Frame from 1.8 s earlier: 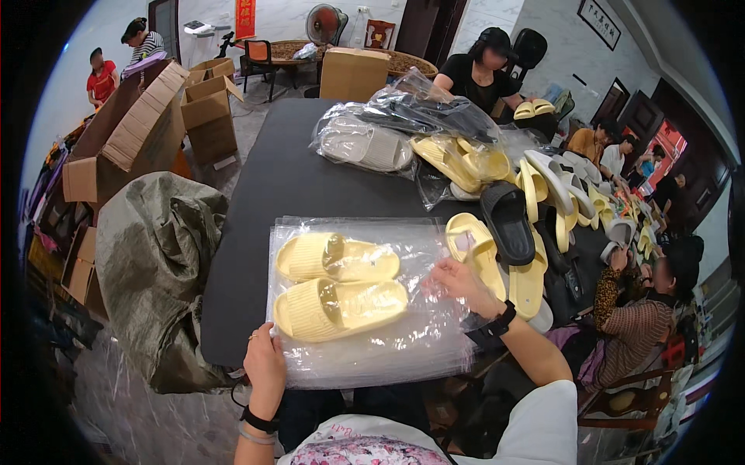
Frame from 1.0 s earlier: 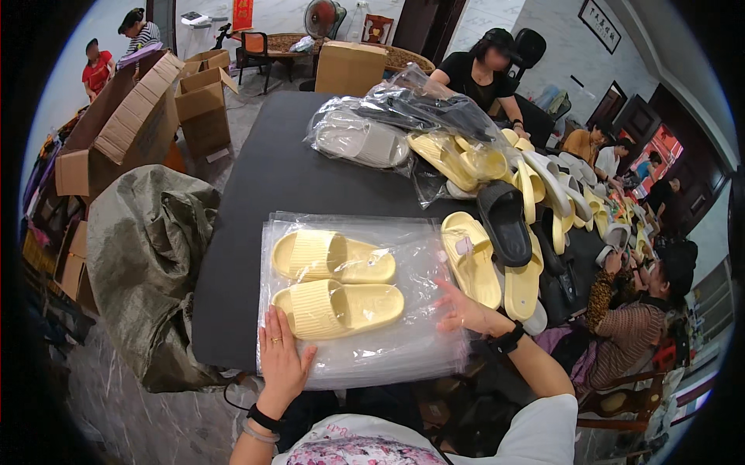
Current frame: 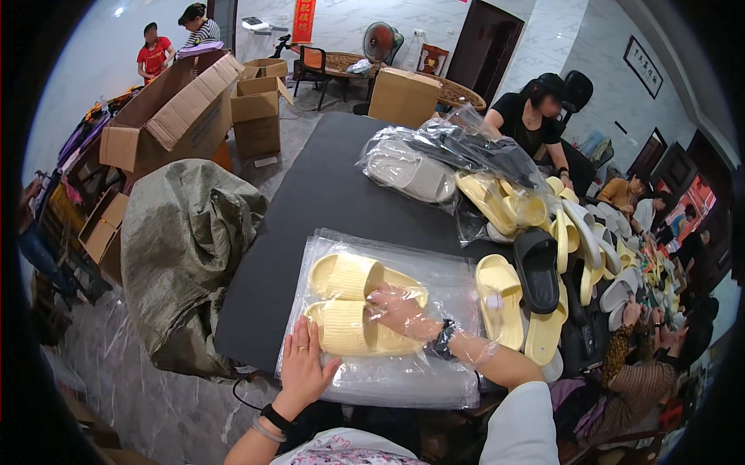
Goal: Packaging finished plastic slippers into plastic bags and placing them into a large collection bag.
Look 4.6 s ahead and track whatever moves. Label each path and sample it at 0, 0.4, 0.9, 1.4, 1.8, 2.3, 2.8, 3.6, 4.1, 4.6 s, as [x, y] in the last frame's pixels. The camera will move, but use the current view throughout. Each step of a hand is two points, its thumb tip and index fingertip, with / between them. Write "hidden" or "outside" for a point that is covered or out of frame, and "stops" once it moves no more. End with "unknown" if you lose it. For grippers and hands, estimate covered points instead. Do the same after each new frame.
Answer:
pair of yellow slippers: [365, 305] [465, 309] [611, 299] [405, 345] [511, 337] [363, 312] [415, 284] [478, 241] [569, 201] [569, 201]
left hand: [340, 362]/[312, 325] [346, 365]/[317, 327] [339, 360]/[318, 326] [324, 354]/[316, 327] [325, 353]/[315, 325] [328, 355]/[316, 330] [328, 353]/[313, 325] [323, 351]/[311, 324] [324, 350]/[310, 324] [337, 352]/[323, 325]
right hand: [372, 314]/[370, 301] [472, 320]/[473, 315] [579, 360]/[584, 345] [454, 352]/[450, 332] [508, 338]/[503, 322] [371, 314]/[377, 308] [428, 282]/[435, 281] [493, 250]/[495, 243] [548, 179]/[545, 173] [351, 310]/[338, 307]

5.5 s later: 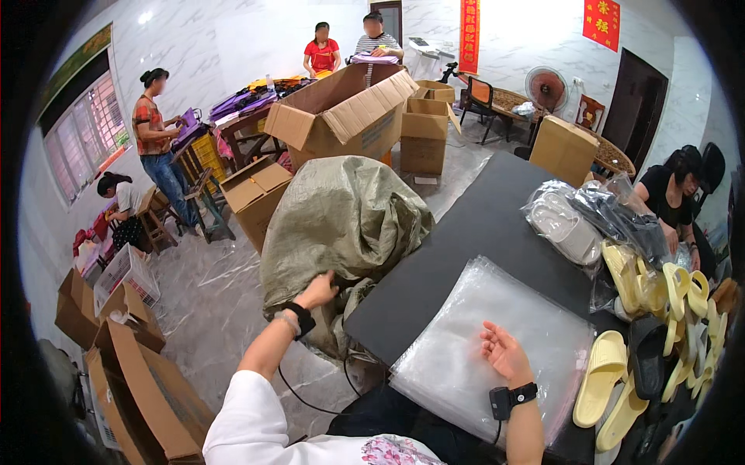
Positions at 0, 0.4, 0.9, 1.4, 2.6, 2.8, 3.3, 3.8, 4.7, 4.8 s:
large green woven sack: [338, 244] [348, 234] [353, 232] [390, 237] stops
bagged light gray slippers: hidden hidden hidden hidden [452, 245] [509, 226] [546, 258] [538, 258] stops
left hand: [335, 287]/[333, 269] [309, 169]/[285, 147] [344, 268]/[321, 246] [328, 273]/[320, 251] [373, 212]/[375, 187] [425, 215]/[429, 174] [480, 252]/[485, 249] [333, 284]/[326, 275] [330, 285]/[327, 284] [320, 281]/[319, 280]
right hand: [501, 328]/[487, 325] [503, 331]/[488, 329] [500, 336]/[486, 332] [492, 331]/[478, 326] [480, 323]/[469, 320] [479, 322]/[468, 320] [479, 326]/[468, 321] [493, 332]/[481, 327] [491, 334]/[479, 330] [480, 329]/[468, 325]

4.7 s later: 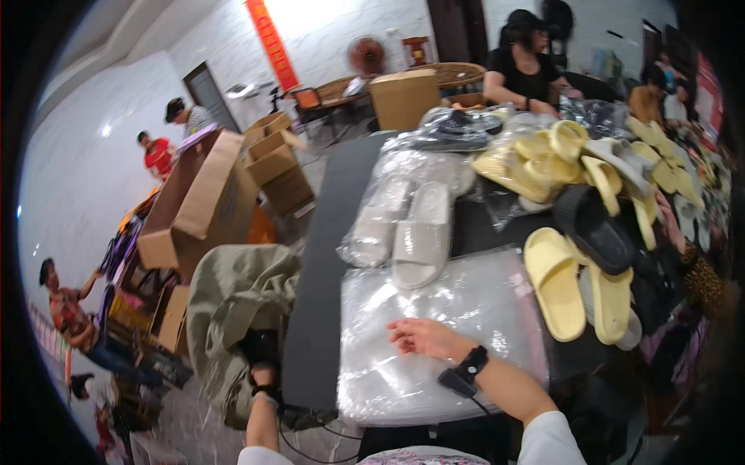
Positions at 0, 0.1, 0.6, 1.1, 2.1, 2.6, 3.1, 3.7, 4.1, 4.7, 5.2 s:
bagged black and yellow slippers: hidden hidden hidden hidden [250, 340] [180, 320] [211, 214] [476, 196] [468, 200] stops
left hand: [279, 361]/[278, 361] [270, 363]/[269, 362] [264, 352]/[275, 350] [256, 348]/[264, 344] [241, 357]/[226, 345] [128, 362]/[131, 353] [135, 293]/[139, 266] [426, 214]/[422, 206] [355, 313]/[355, 320] [243, 285]/[237, 289] [270, 316]/[261, 312]
right hand: [409, 325]/[398, 327] [395, 328]/[384, 330] [398, 325]/[385, 328] [394, 320]/[385, 323] [408, 324]/[398, 327] [409, 324]/[396, 327] [405, 323]/[393, 327] [395, 326]/[384, 328] [405, 325]/[393, 327] [416, 316]/[404, 320] [417, 320]/[405, 323]

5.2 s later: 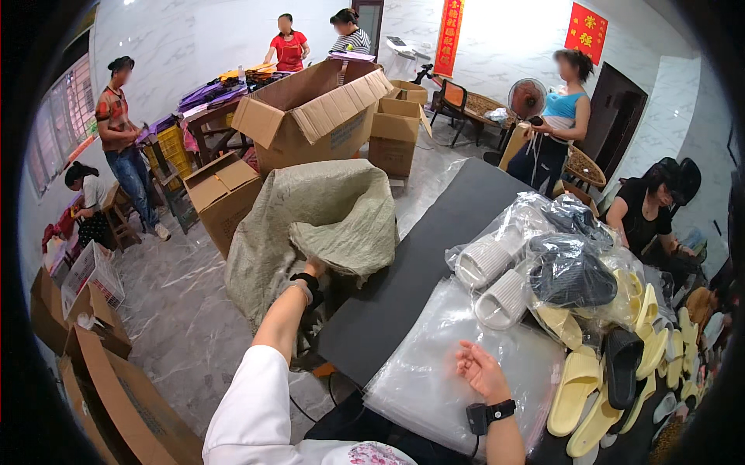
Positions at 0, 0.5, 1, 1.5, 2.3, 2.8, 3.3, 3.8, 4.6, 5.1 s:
large green woven sack: [314, 244] [304, 241] [297, 248] [329, 284] [336, 278] [359, 259] [339, 257] [344, 265] [354, 250] [343, 263]
left hand: [327, 251]/[320, 241] [409, 283]/[410, 269] [443, 276]/[444, 275] [320, 220]/[324, 190] [381, 189]/[373, 192] [369, 283]/[380, 250] [225, 187]/[230, 159] [224, 272]/[221, 276] [254, 319]/[256, 322] [209, 305]/[221, 301]
right hand: [476, 349]/[463, 344] [441, 364]/[439, 345] [444, 284]/[441, 269] [444, 356]/[423, 348] [422, 279]/[455, 248] [413, 266]/[413, 265] [417, 273]/[414, 264] [409, 271]/[411, 265] [444, 239]/[441, 240] [339, 338]/[339, 312]

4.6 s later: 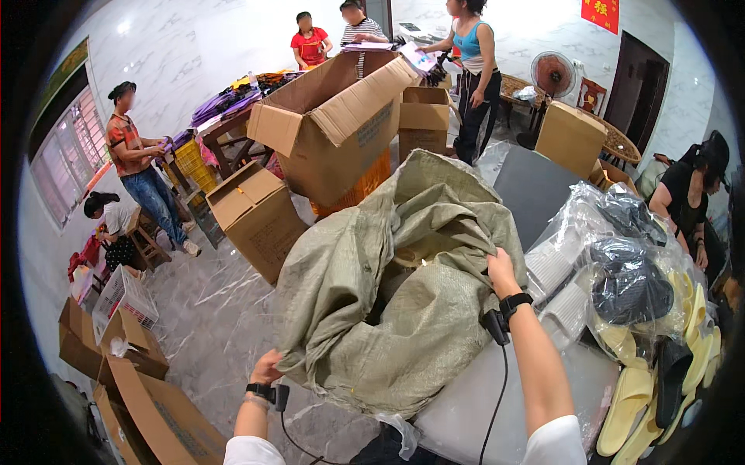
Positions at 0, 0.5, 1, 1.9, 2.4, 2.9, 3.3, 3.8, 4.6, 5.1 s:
large green woven sack: [393, 285] [382, 293] [375, 304] [359, 305] [365, 301] [359, 287] [355, 286] [357, 292] [355, 295] [350, 297]
left hand: [288, 351]/[291, 354] [239, 338]/[252, 332] [231, 318]/[226, 313] [288, 298]/[284, 283] [278, 337]/[274, 337] [313, 310]/[289, 299] [320, 323]/[295, 306] [326, 316]/[286, 291] [273, 290]/[259, 283] [323, 327]/[310, 308]
right hand: [492, 249]/[488, 249] [382, 375]/[380, 346] [377, 407]/[366, 401] [338, 440]/[333, 412] [409, 425]/[409, 399] [458, 391]/[455, 371] [463, 380]/[456, 368] [463, 379]/[456, 367] [470, 381]/[461, 371] [477, 379]/[468, 371]

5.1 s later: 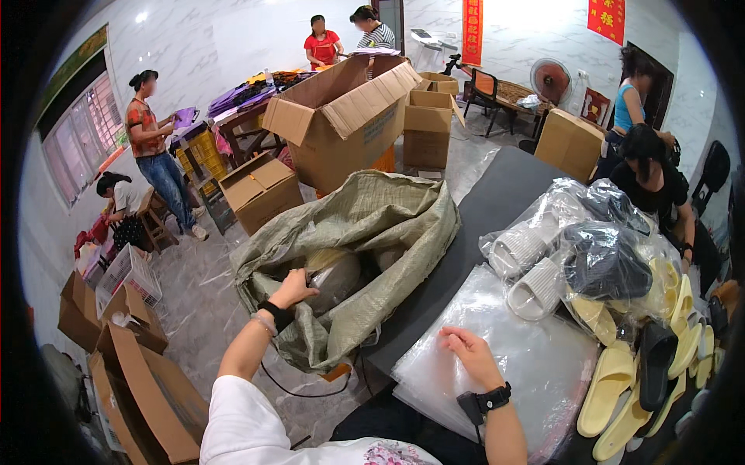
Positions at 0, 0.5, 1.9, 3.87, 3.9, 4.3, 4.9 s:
bagged yellow slippers: [326, 260] [329, 265] [649, 161] [639, 216] stops
left hand: [317, 293]/[306, 276] [330, 296]/[312, 274] [583, 224]/[596, 185] [331, 267]/[327, 275] [327, 265]/[323, 275] [320, 257]/[327, 259] [345, 249]/[351, 253]
right hand: [452, 339]/[445, 332] [450, 337]/[443, 330] [430, 329]/[424, 322] [452, 336]/[445, 330] [449, 336]/[441, 330] [450, 341]/[444, 335] [446, 344]/[440, 335]

